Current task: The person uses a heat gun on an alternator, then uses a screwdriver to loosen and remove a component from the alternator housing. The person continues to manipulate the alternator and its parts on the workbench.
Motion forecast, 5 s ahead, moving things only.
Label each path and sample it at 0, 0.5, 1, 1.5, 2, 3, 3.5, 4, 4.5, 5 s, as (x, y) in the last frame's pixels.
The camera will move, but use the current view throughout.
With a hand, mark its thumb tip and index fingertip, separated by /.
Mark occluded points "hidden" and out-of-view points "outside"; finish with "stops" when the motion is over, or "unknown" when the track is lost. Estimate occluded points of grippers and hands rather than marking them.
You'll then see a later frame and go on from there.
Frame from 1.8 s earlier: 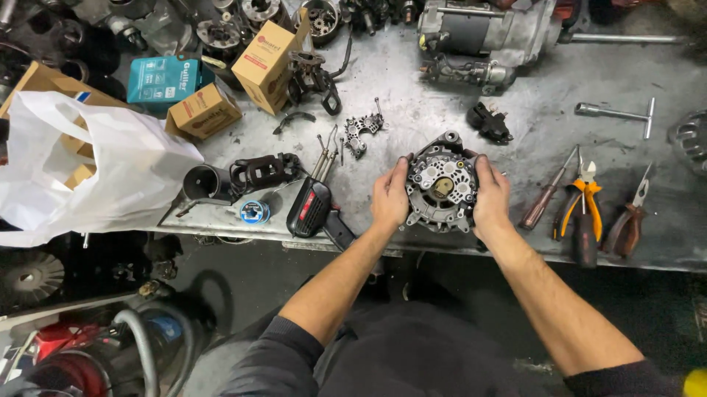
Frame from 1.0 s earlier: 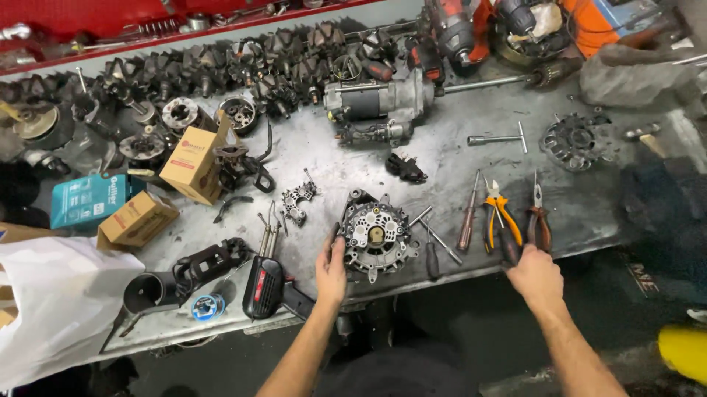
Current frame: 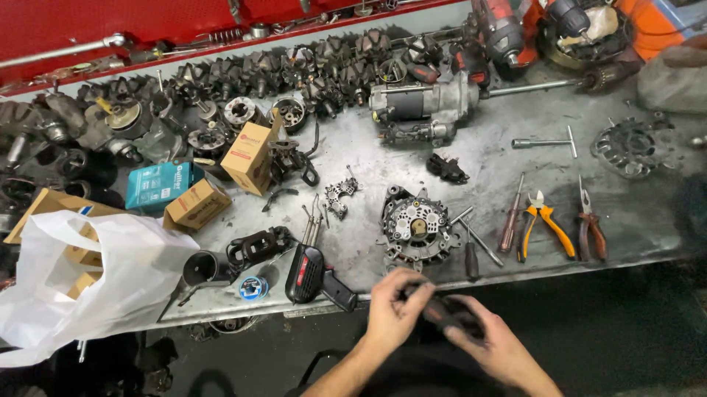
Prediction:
large black-handled screwdriver: (440, 312) (488, 281) (525, 265) (491, 261) (489, 280) (508, 270) (488, 263) (536, 232) (635, 237) (566, 236)
left hand: (433, 292)/(430, 280) (422, 266)/(380, 222) (415, 279)/(387, 234) (419, 267)/(394, 204) (435, 279)/(396, 223) (432, 276)/(407, 214) (432, 285)/(403, 234) (418, 282)/(384, 227) (429, 273)/(398, 210) (429, 277)/(401, 222)
right hand: (447, 331)/(446, 299) (498, 324)/(496, 329) (522, 317)/(512, 323) (499, 300)/(501, 303) (487, 322)/(481, 331) (487, 317)/(481, 322) (486, 307)/(478, 318) (524, 282)/(516, 293) (582, 289)/(560, 297) (516, 282)/(507, 293)

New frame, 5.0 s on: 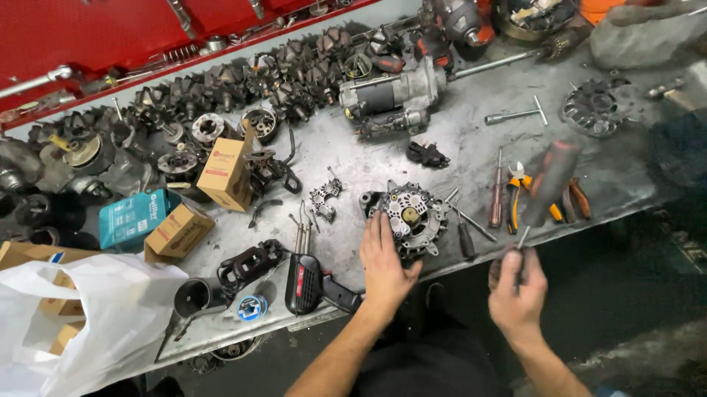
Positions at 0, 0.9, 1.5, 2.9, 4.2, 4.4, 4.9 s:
large black-handled screwdriver: (541, 201) (474, 182) (461, 180) stops
black slotted metal housing: (251, 264) (251, 264) (251, 264) (216, 260) (238, 236) stops
long thin bolts: (315, 222) (315, 222) (311, 225) hidden (205, 328) (194, 330) (257, 315)
left hand: (419, 264)/(383, 215) (353, 263)/(335, 238) (349, 244)/(334, 241) (257, 243)/(259, 245) (238, 297)/(234, 291) (237, 302)/(230, 293) (298, 297)/(293, 283)
right hand: (503, 253)/(496, 265) (483, 213)/(498, 212) (375, 174)/(384, 157) (265, 212)/(266, 209) (256, 211)/(258, 207) (239, 254)/(237, 244) (286, 258)/(293, 251)

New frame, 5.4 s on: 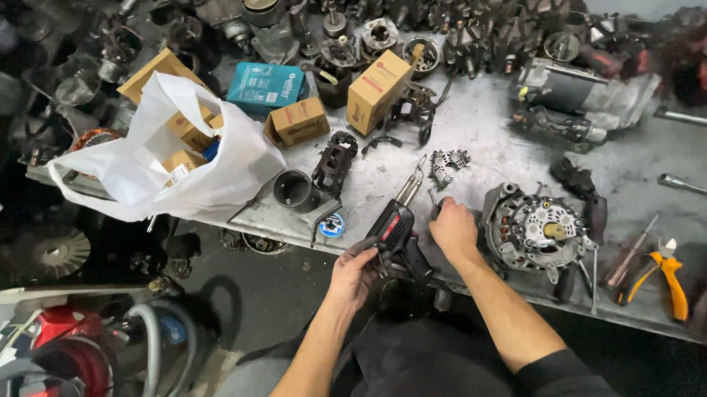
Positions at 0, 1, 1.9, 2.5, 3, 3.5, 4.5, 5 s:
long thin bolts: (365, 254) (513, 250) (532, 264) (526, 259) hidden hidden hidden hidden
long thin bolt: (434, 202) (519, 335) (533, 326) (537, 328) (565, 331) (603, 303) (564, 284) (585, 281)
left hand: (373, 250)/(377, 239) (518, 255)/(519, 242) (526, 275)/(541, 264) (515, 270)/(534, 260) (517, 286)/(538, 264) (515, 282)/(519, 266) (482, 248)/(499, 218) (510, 280)/(501, 229)
right hand: (438, 220)/(447, 211) (505, 341)/(498, 333) (506, 331)/(504, 324) (512, 333)/(512, 331) (536, 336)/(549, 317) (582, 303)/(593, 302) (545, 293)/(547, 288) (539, 285)/(549, 268)

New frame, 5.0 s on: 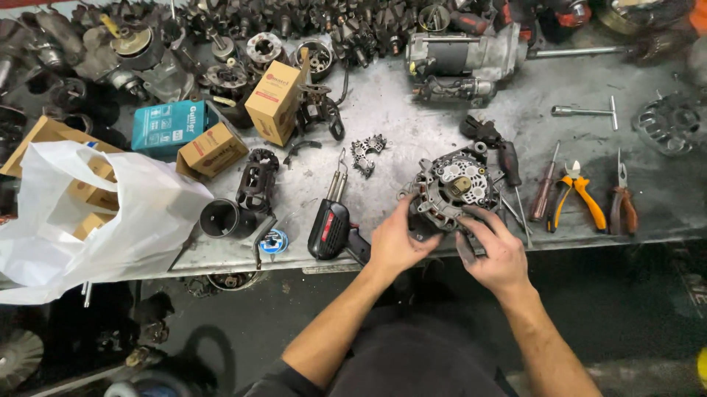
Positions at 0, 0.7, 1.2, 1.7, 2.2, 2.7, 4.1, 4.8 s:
long thin bolt: (481, 217) (509, 205) (450, 220) (436, 216) hidden hidden hidden hidden
left hand: (437, 237)/(416, 192) (413, 194)/(409, 183) (406, 181)/(403, 171) (374, 217)/(387, 209) (424, 232)/(415, 216) (430, 225)/(416, 216) (424, 250)/(424, 223) (411, 251)/(414, 220)
right hand: (459, 233)/(460, 215) (517, 223)/(527, 214) (451, 222)/(461, 215) (442, 234)/(443, 215) (452, 237)/(459, 218) (454, 242)/(459, 225) (480, 221)/(487, 211) (462, 250)/(468, 233)

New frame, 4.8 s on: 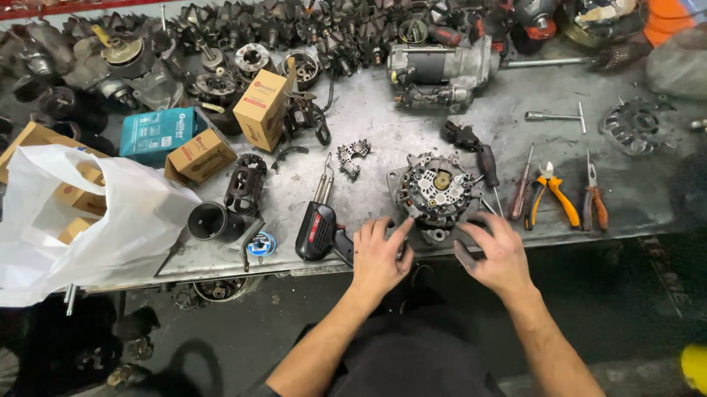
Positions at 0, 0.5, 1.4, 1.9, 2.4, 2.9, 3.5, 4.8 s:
T-handle socket wrench: (486, 203) (486, 203) (490, 186) (554, 113) (478, 185) (461, 195) (482, 194) (480, 204)
left hand: (408, 249)/(410, 218) (411, 244)/(410, 213) (405, 233)/(401, 202) (405, 234)/(404, 199) (416, 241)/(408, 206) (441, 220)/(433, 194) (474, 215)/(455, 188) (460, 216)/(462, 204)
right hand: (456, 246)/(462, 229) (453, 236)/(458, 222) (486, 197)/(493, 187) (556, 117)/(568, 107) (465, 201)/(470, 185) (456, 216)/(459, 204) (466, 219)/(471, 196) (504, 214)/(475, 195)

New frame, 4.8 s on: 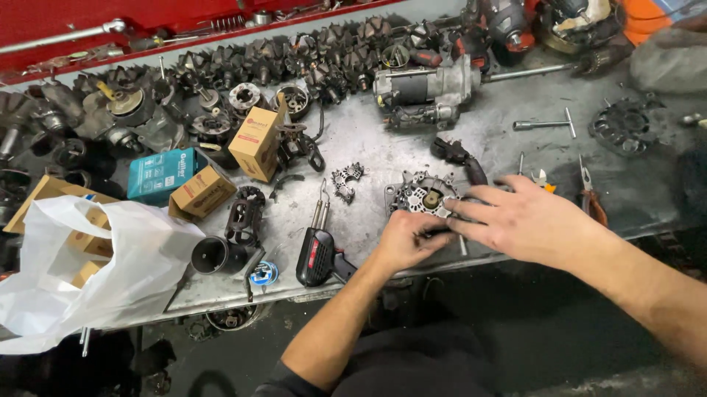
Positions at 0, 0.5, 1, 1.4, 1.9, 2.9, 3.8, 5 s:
T-handle socket wrench: (457, 229) (444, 224) (435, 237) (422, 206) (419, 210) (416, 206) (401, 203) (420, 211)
left hand: (447, 237)/(448, 225) (441, 238)/(445, 225) (421, 273)/(420, 201) (424, 246)/(425, 220) (427, 244)/(430, 225) (429, 245)/(423, 226) (430, 245)/(421, 227) (412, 252)/(396, 225)
right hand: (485, 236)/(456, 218) (469, 228)/(454, 216) (459, 234)/(459, 225) (456, 233)/(432, 219) (457, 240)/(443, 225) (448, 221)/(427, 198) (446, 220)/(410, 190) (463, 200)/(426, 189)

